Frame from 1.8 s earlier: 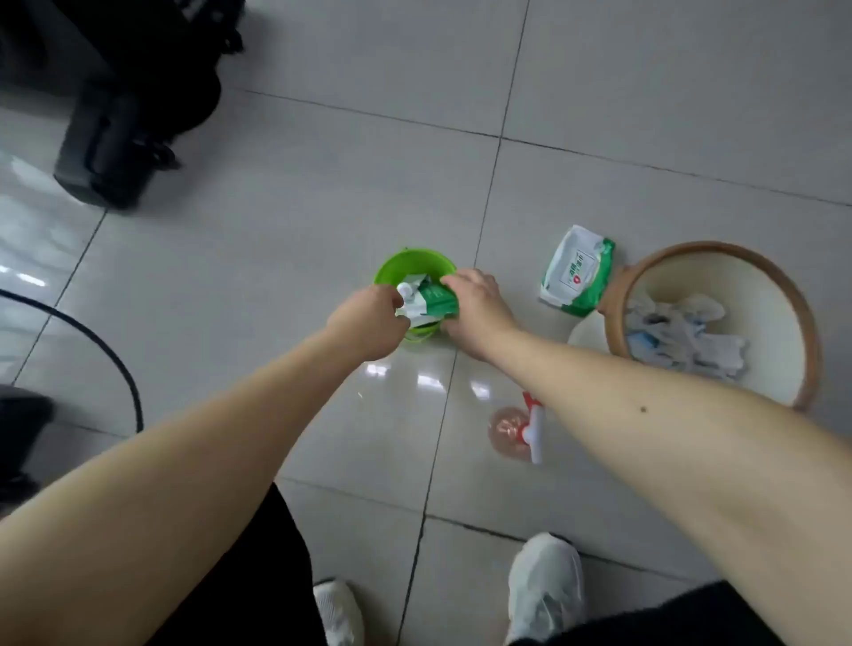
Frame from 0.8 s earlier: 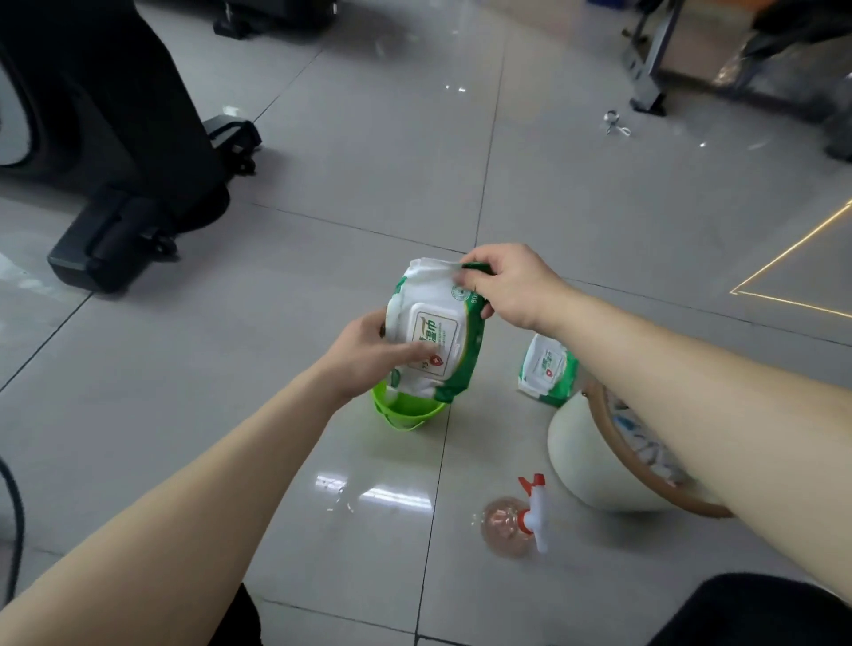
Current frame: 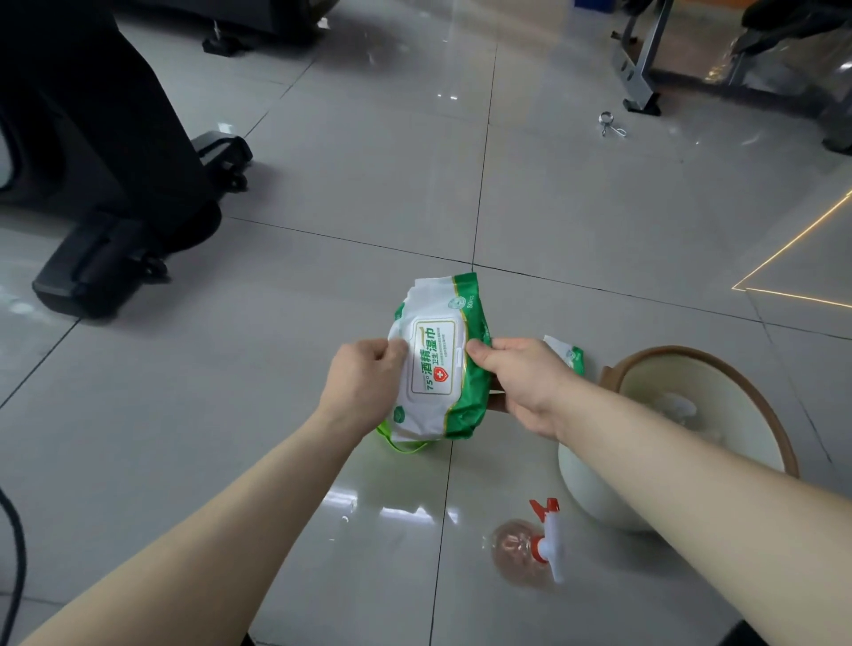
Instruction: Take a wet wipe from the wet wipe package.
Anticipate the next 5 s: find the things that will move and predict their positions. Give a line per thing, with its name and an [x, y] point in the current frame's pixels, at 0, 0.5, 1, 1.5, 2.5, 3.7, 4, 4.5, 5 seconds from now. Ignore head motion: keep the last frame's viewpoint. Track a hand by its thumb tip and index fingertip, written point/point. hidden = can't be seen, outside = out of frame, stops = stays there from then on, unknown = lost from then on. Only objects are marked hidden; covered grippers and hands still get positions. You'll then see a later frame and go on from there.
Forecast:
green and white wet wipe package: [438, 357] [441, 360] [438, 357] [445, 355] [447, 376] [447, 381] [449, 374] [446, 374] [446, 358]
left hand: [395, 341]/[382, 378] [465, 360]/[437, 358] [458, 357]/[423, 354] [400, 334]/[404, 361] [416, 352]/[398, 376] [415, 353]/[405, 375] [421, 345]/[416, 371] [414, 347]/[405, 372] [416, 334]/[407, 366]
right hand: [465, 347]/[454, 359] [457, 352]/[456, 372] [457, 353]/[449, 366] [477, 346]/[461, 356] [457, 370]/[453, 370] [460, 382]/[463, 389] [465, 376]/[473, 381] [464, 376]/[473, 380] [458, 364]/[466, 371]

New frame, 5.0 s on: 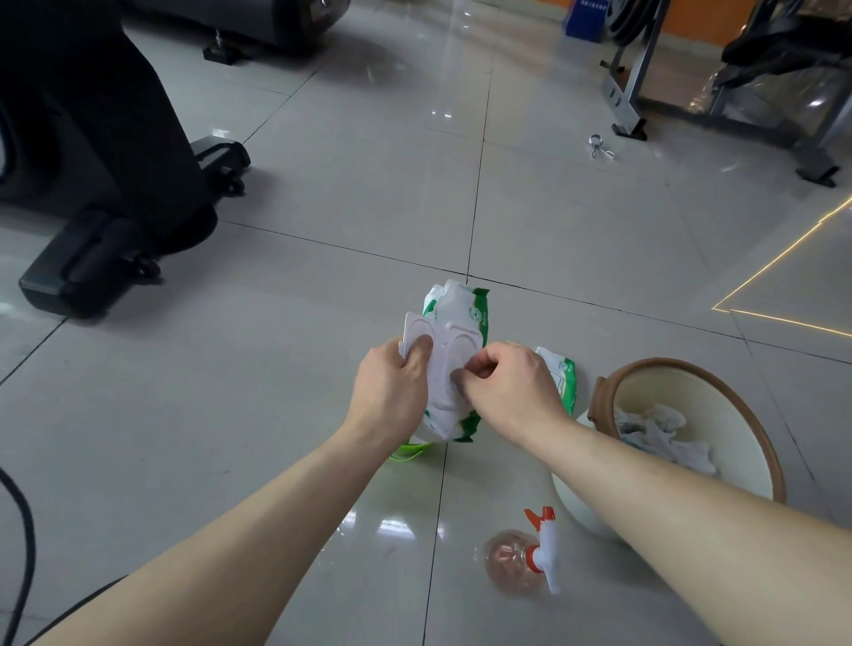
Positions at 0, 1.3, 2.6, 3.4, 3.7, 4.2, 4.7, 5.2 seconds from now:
white wet wipe: hidden hidden hidden hidden [445, 371] [450, 361] [448, 357] [452, 346]
left hand: [419, 338]/[410, 369] [412, 336]/[403, 369] [399, 341]/[392, 373] [406, 332]/[397, 370] [399, 337]/[390, 363] [400, 334]/[391, 361] [398, 323]/[391, 361] [408, 327]/[408, 362]
right hand: [459, 369]/[467, 377] [459, 372]/[458, 384] [446, 383]/[452, 391] [448, 382]/[450, 393] [456, 373]/[465, 385] [461, 351]/[470, 338] [456, 357]/[457, 364] [459, 335]/[453, 341]

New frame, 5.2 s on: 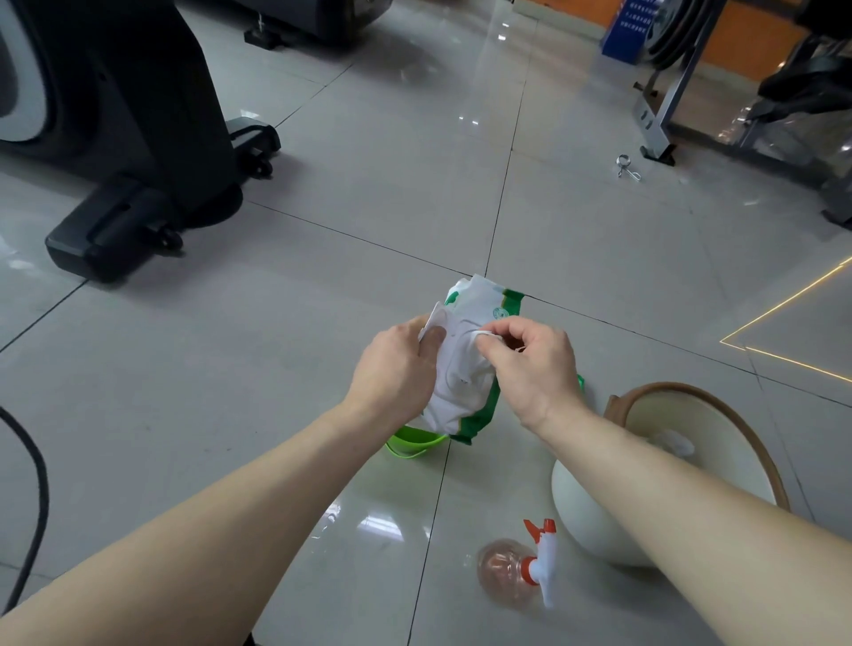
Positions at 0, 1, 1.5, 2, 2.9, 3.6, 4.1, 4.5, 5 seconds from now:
green and white wet wipe package: [465, 358] [470, 359] [464, 366] [467, 363] [436, 337] [462, 338] [474, 341] [460, 330] [465, 340]
white wet wipe: [475, 346] [479, 334] [494, 340] [504, 347] [512, 343] [519, 366] [525, 382] [518, 388] [508, 393]
left hand: [433, 323]/[431, 358] [436, 326]/[422, 357] [442, 352]/[436, 364] [440, 344]/[456, 358] [396, 326]/[411, 324] [422, 332]/[439, 326] [434, 328]/[446, 322] [418, 321]/[429, 314] [465, 357]/[443, 318]
right hand: [483, 336]/[477, 342] [492, 320]/[491, 329] [490, 348]/[483, 337] [483, 353]/[491, 357] [515, 336]/[523, 324] [450, 338]/[490, 348] [486, 318]/[502, 339] [477, 331]/[484, 346] [474, 317]/[471, 346]

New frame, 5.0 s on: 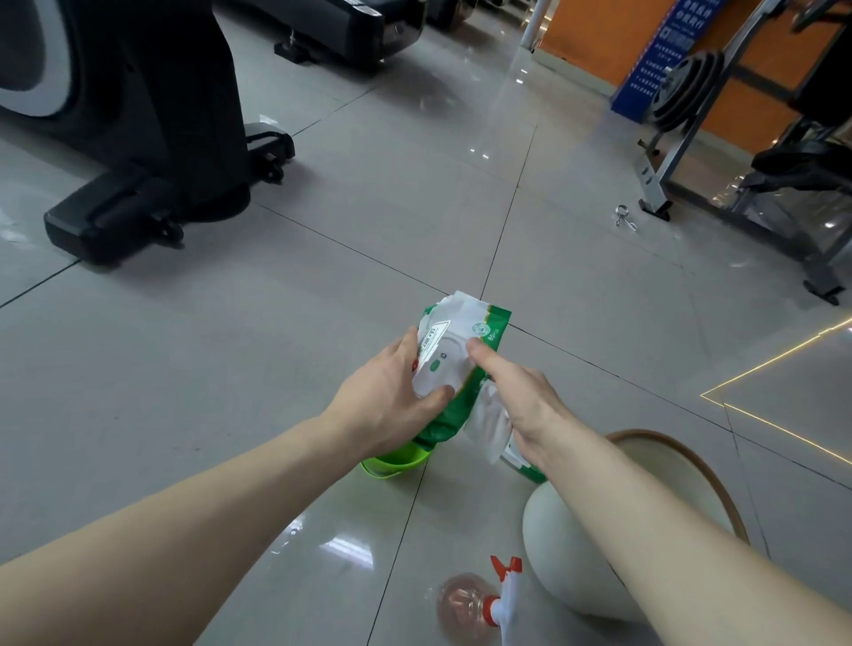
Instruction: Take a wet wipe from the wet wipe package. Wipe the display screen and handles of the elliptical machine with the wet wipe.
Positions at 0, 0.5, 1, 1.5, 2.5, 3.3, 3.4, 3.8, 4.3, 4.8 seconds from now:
green and white wet wipe package: [453, 365] [454, 362] [460, 367] [440, 376] [408, 402] [393, 406] stops
white wet wipe: [489, 422] [482, 419] [491, 428] [484, 434] [438, 447] [422, 469] [419, 455] hidden hidden hidden
left hand: [450, 382]/[433, 341] [449, 407]/[414, 326] [445, 365]/[433, 337] [397, 354]/[409, 352] [369, 412]/[375, 401] [375, 454]/[376, 460] [395, 454]/[393, 445] unknown
right hand: [463, 344]/[457, 371] [451, 343]/[448, 377] [458, 366]/[468, 384] [452, 379]/[489, 402] [428, 415]/[424, 396] [433, 464]/[430, 441] [426, 459]/[427, 436] unknown

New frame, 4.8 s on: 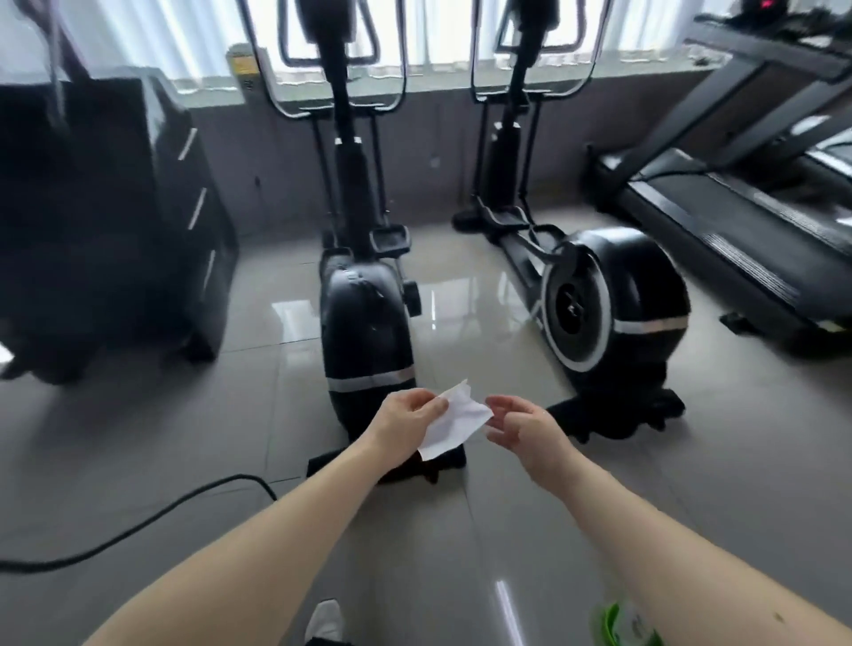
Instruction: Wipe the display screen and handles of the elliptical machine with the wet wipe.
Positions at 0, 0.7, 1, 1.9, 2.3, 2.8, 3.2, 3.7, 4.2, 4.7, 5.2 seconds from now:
white wet wipe: [454, 421] [136, 342] [93, 339] [170, 216] [213, 175] [250, 125] [287, 88] [303, 37] [312, 2] outside outside
left hand: [445, 399]/[449, 416] [100, 344]/[103, 343] [58, 337]/[55, 329] [160, 215]/[156, 216] [206, 172]/[200, 171] [249, 122]/[248, 122] [281, 83]/[282, 82] [281, 12]/[284, 8] outside outside outside
right hand: [501, 431]/[485, 407] [146, 325]/[163, 329] [91, 332]/[145, 315] [176, 214]/[179, 215] [222, 177]/[222, 175] [254, 124]/[253, 124] [292, 86]/[291, 87] [306, 35]/[306, 35] [317, 3]/outside outside outside

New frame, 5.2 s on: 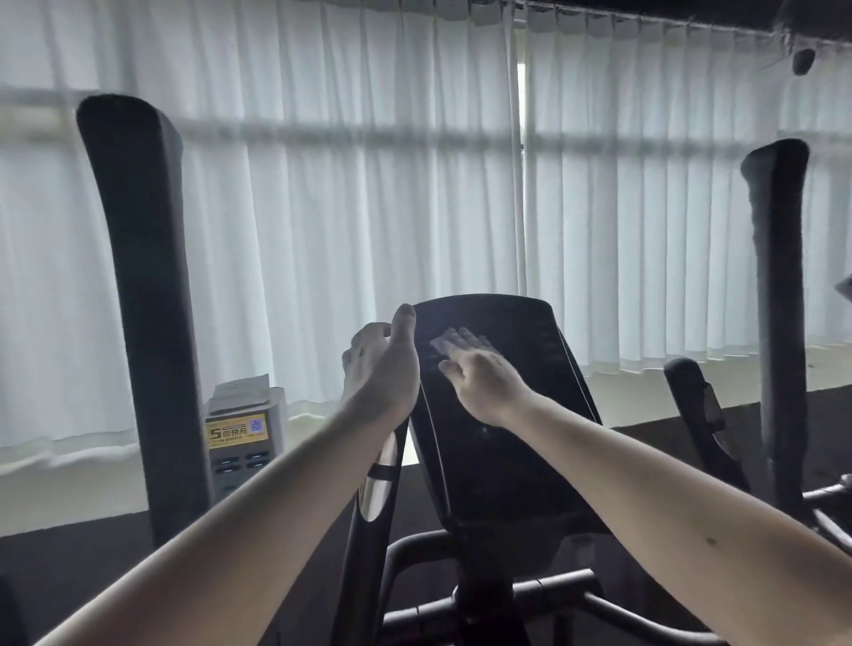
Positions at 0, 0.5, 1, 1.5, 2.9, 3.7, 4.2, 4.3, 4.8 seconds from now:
white wet wipe: [449, 344] [513, 300] [538, 303] [450, 328] [556, 382] [551, 403] [568, 411] [586, 412] [445, 429]
left hand: [399, 302]/[402, 326] [392, 306]/[390, 319] [395, 308]/[394, 319] [398, 307]/[410, 331] [397, 312]/[412, 343] [407, 318]/[419, 353] [410, 321]/[418, 356] [410, 320]/[418, 355] [410, 326]/[411, 369]
right hand: [444, 361]/[436, 338] [481, 305]/[507, 290] [507, 312]/[532, 295] [431, 355]/[443, 320] [523, 394]/[557, 371] [504, 413]/[552, 392] [521, 423]/[568, 399] [545, 418]/[592, 404] [430, 461]/[447, 412]

